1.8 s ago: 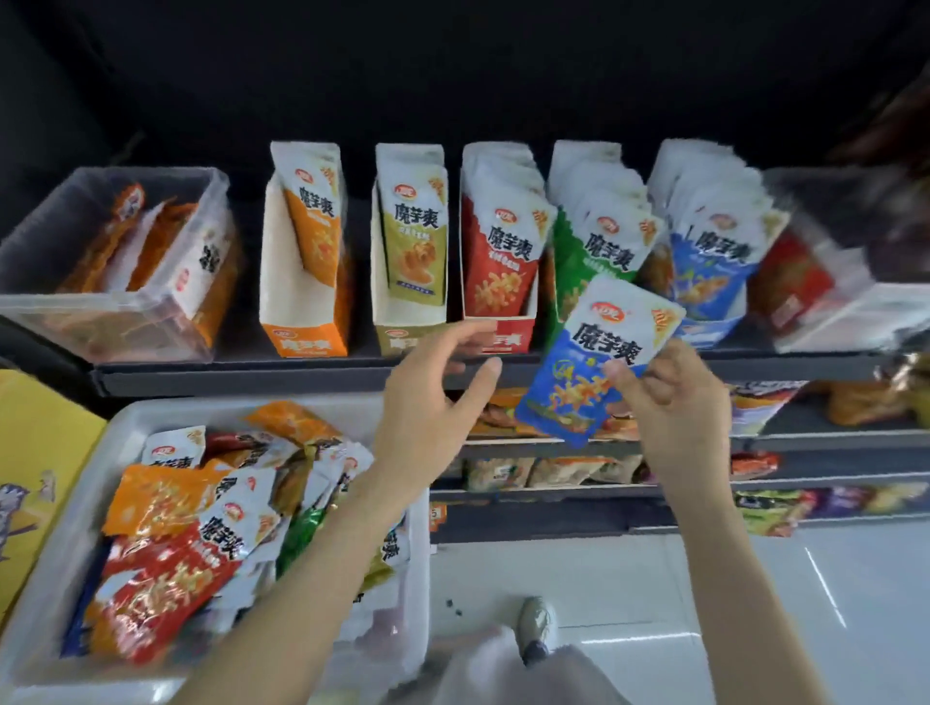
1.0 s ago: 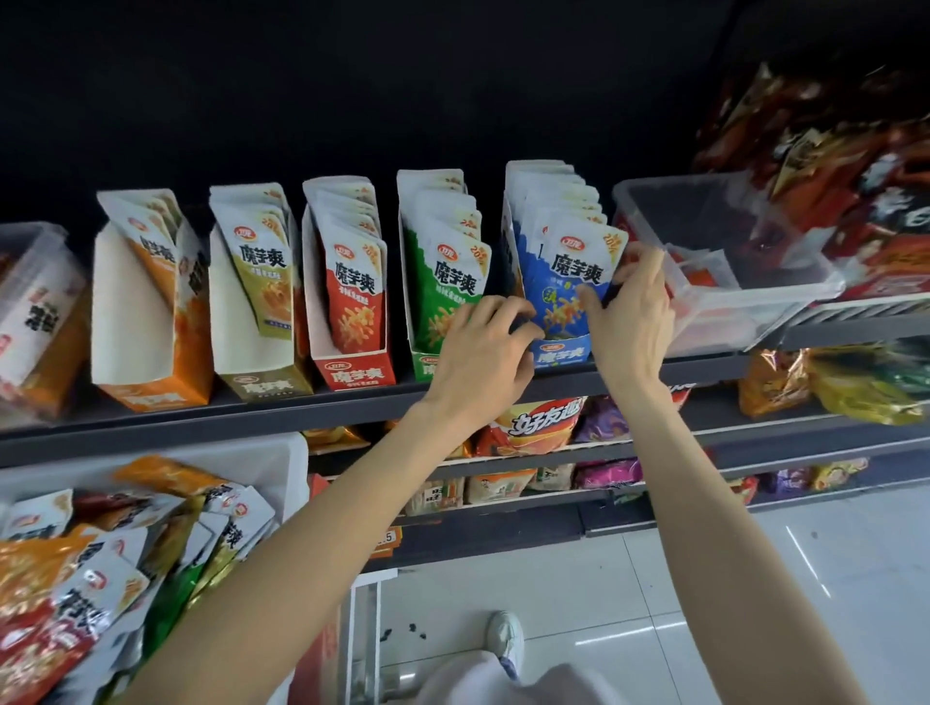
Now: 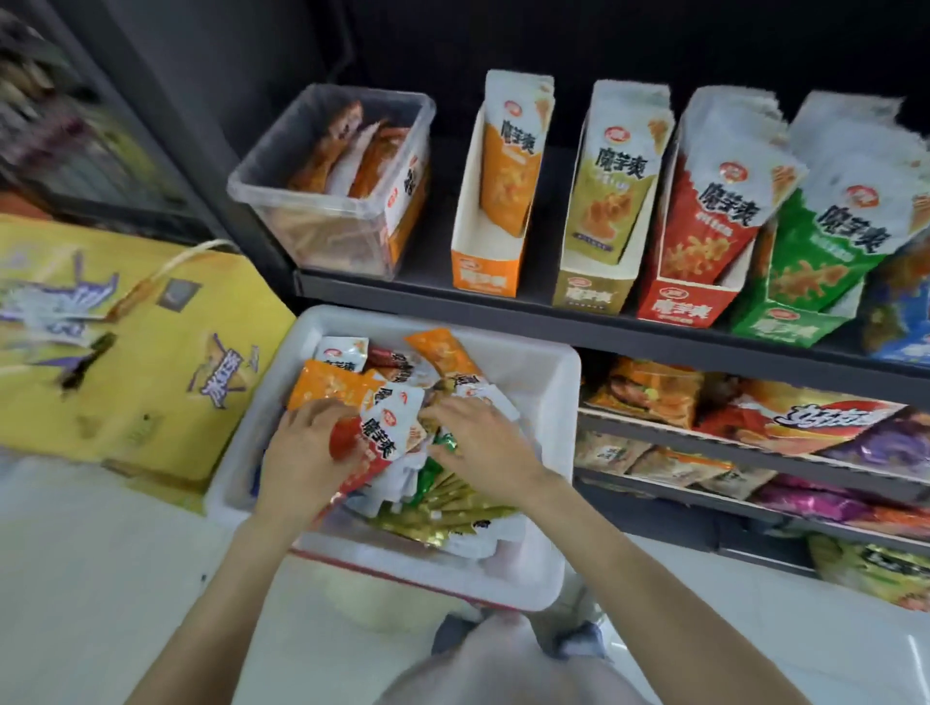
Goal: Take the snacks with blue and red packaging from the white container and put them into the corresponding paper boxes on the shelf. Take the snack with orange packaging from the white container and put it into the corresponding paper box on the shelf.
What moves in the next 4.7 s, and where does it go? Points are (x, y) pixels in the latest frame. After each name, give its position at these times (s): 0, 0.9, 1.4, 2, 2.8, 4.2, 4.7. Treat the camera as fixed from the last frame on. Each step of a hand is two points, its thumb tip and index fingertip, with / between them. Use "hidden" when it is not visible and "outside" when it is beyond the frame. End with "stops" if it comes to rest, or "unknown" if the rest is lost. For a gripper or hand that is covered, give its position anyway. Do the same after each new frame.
red snack packet: (371, 440) (504, 410) (808, 196) (725, 215) stops
orange snack packet: (336, 388) (336, 388) (336, 388) (336, 388) (355, 398) (532, 92) (491, 155)
left hand: (360, 454)/(355, 420) (480, 423)/(480, 395) (660, 283)/(664, 259) (661, 280)/(666, 254) (380, 456)/(371, 404) (465, 219)/(450, 167) (458, 239)/(458, 194)
right hand: (427, 436)/(421, 404) (522, 404)/(535, 381) (893, 174)/(900, 182) (767, 208)/(818, 171) (396, 402)/(418, 375) (599, 44)/(609, 57) (539, 124)/(545, 83)

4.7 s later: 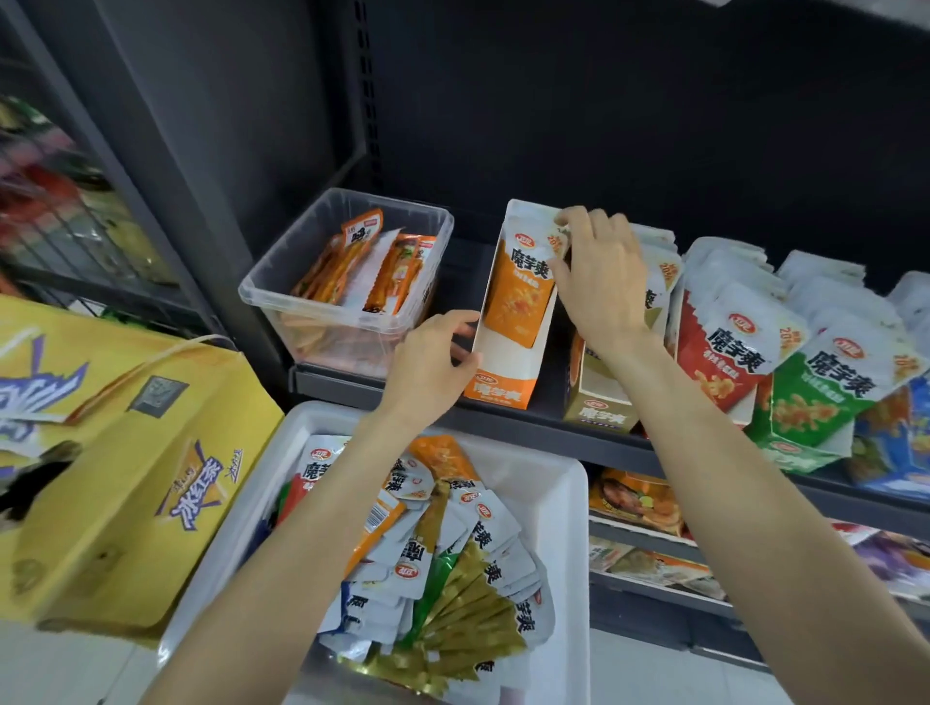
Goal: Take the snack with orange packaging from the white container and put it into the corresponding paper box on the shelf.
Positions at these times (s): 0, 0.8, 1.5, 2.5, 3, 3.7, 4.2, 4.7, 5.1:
orange snack packet: (523, 283) (520, 326) (520, 326) (520, 326) hidden hidden hidden hidden hidden
orange snack packet: (375, 526) (368, 523) (403, 489) (586, 265) (523, 287) (523, 331) stops
orange snack packet: (445, 459) (445, 459) (445, 459) (445, 459) (445, 459) (445, 459) (432, 460) (457, 495) (526, 436)
left hand: (476, 351)/(478, 307) (372, 560)/(362, 495) (311, 492)/(284, 455) (494, 318)/(480, 259) (466, 349)/(474, 308) (364, 544)/(361, 505) (361, 514)/(353, 486) (436, 508)/(426, 468) (463, 488)/(500, 460)
right hand: (561, 253)/(568, 219) (405, 521)/(392, 479) (430, 503)/(431, 497) (640, 225)/(650, 226) (556, 233)/(554, 214) (441, 516)/(426, 494) (466, 476)/(450, 460) (482, 564)/(476, 558) (538, 447)/(551, 400)

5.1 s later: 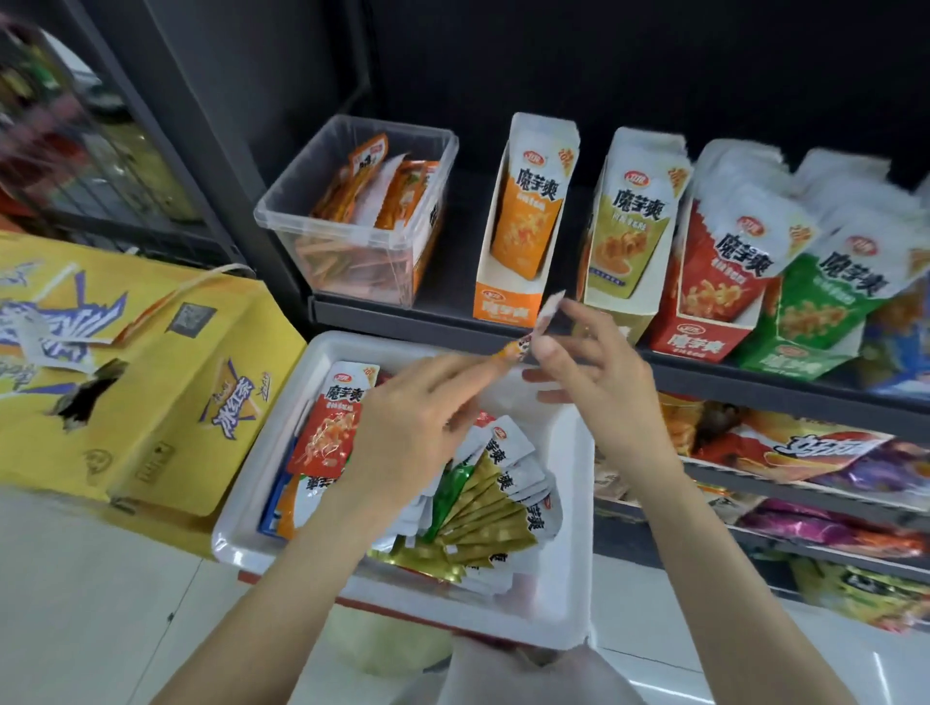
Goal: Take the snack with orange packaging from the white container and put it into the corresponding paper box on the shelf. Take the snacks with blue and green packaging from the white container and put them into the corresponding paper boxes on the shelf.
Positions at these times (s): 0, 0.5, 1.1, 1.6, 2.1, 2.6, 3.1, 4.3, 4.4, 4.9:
orange snack packet: (529, 334) (581, 161) (543, 180) (531, 203) stops
blue snack packet: hidden hidden hidden hidden hidden (409, 432) (489, 394) outside outside outside
left hand: (471, 384)/(504, 355) (543, 197)/(528, 134) (509, 200)/(507, 164) (499, 215)/(490, 168) (400, 463)/(398, 425) (390, 475)/(386, 436) (434, 415)/(422, 364) outside outside (906, 388)/(922, 359)
right hand: (538, 337)/(553, 300) (633, 150)/(627, 138) (584, 128)/(578, 123) (577, 173)/(577, 136) (455, 441)/(437, 417) (463, 462)/(447, 458) (527, 361)/(524, 364) outside outside outside

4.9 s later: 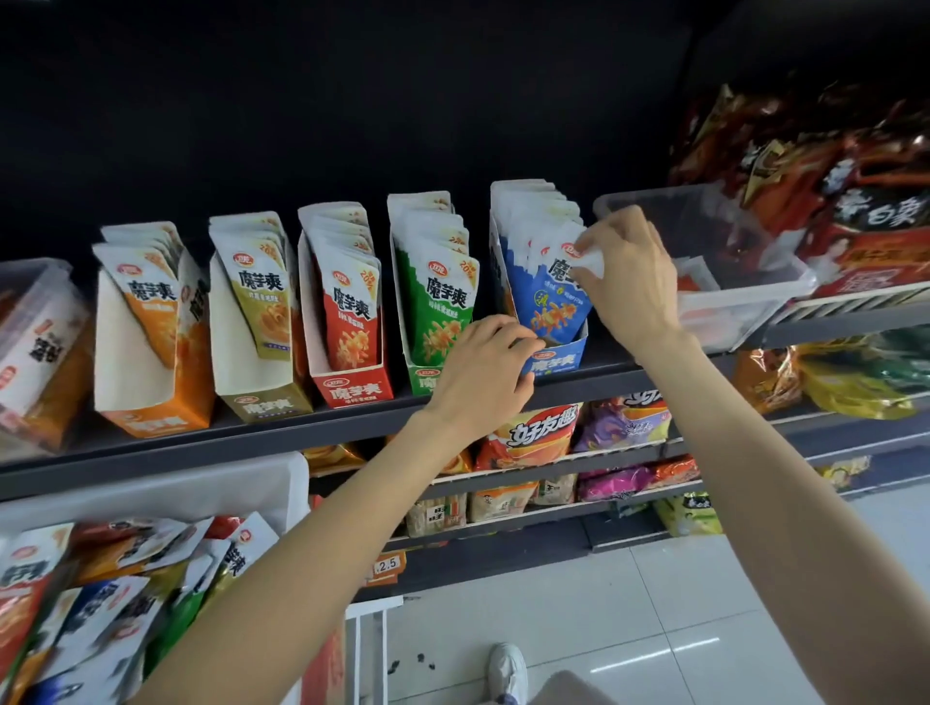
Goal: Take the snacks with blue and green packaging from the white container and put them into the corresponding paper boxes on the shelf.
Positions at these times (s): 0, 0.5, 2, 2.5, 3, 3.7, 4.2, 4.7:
blue snack packet: (90, 618) (90, 618) (64, 551) (122, 528) (388, 407) (559, 274) (537, 304) (537, 304)
left hand: (526, 373)/(532, 343) (522, 373)/(536, 330) (68, 613)/(27, 535) (88, 540)/(88, 513) (371, 428)/(361, 372) (534, 324)/(520, 273) (531, 337)/(518, 280) (175, 520)/(186, 498)
right hand: (580, 264)/(586, 234) (559, 300)/(559, 255) (95, 517)/(79, 520) (154, 489)/(166, 467) (420, 388)/(408, 372) (582, 267)/(592, 258) (584, 298)/(601, 272) (255, 516)/(242, 507)

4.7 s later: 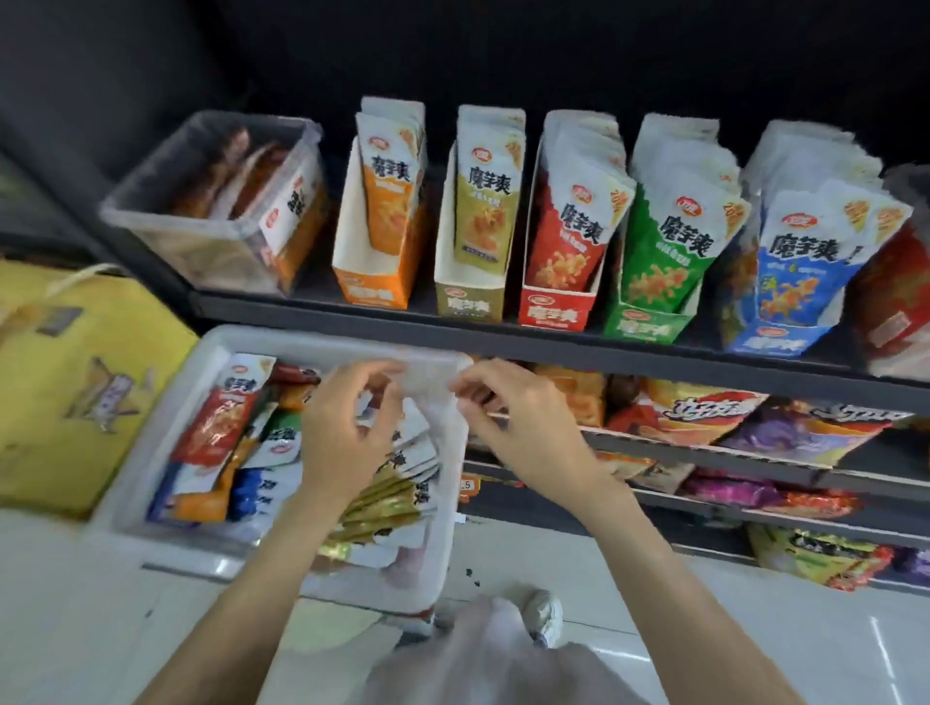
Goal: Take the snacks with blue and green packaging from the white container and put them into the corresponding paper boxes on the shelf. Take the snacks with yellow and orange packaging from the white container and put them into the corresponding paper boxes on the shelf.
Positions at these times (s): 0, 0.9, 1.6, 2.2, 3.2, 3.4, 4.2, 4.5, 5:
green snack packet: (282, 433) (286, 399) (455, 372) (678, 227) (661, 241) stops
yellow snack packet: (310, 443) (310, 443) (310, 443) (310, 443) (310, 443) (310, 443) (310, 443) (315, 448) (350, 391)
left hand: (399, 379)/(403, 363) (236, 425)/(206, 381) (420, 394)/(415, 376) (609, 326)/(616, 295) (318, 451)/(321, 423) (293, 485)/(288, 449) (321, 490)/(324, 447) (316, 464)/(305, 454) (238, 372)/(228, 349)
right hand: (462, 398)/(452, 386) (302, 361)/(310, 369) (474, 350)/(475, 347) (713, 178)/(744, 144) (373, 446)/(357, 427) (349, 442)/(325, 428) (364, 468)/(362, 473) (340, 465)/(343, 452) (362, 367)/(366, 365)

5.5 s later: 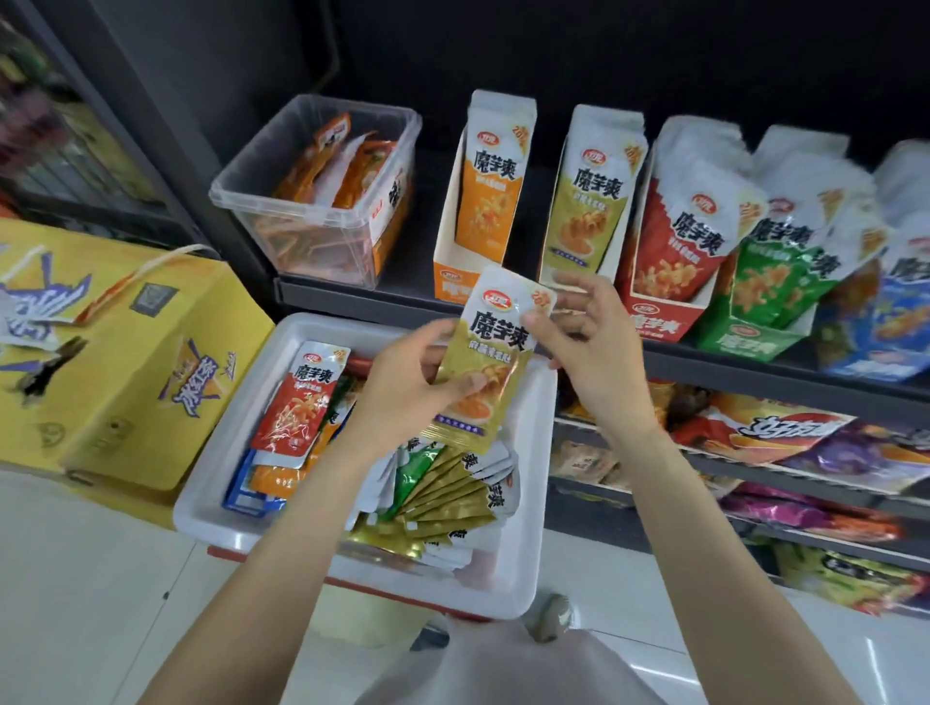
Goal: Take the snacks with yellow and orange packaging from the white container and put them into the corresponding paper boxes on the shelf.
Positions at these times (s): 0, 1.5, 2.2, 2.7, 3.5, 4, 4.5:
yellow snack packet: (490, 353) (564, 212) stops
orange snack packet: (385, 391) (385, 391) (444, 376) (442, 347) (493, 150) (489, 193) (489, 193)
left hand: (490, 380)/(479, 326) (390, 452)/(387, 426) (445, 447)/(417, 360) (424, 356)/(424, 336) (470, 212)/(444, 144) (447, 229)/(438, 177) (394, 459)/(386, 431)
right hand: (521, 309)/(548, 279) (457, 408)/(444, 389) (474, 340)/(467, 348) (524, 328)/(511, 327) (525, 117)/(533, 88) (519, 162)/(530, 132) (431, 428)/(424, 405)

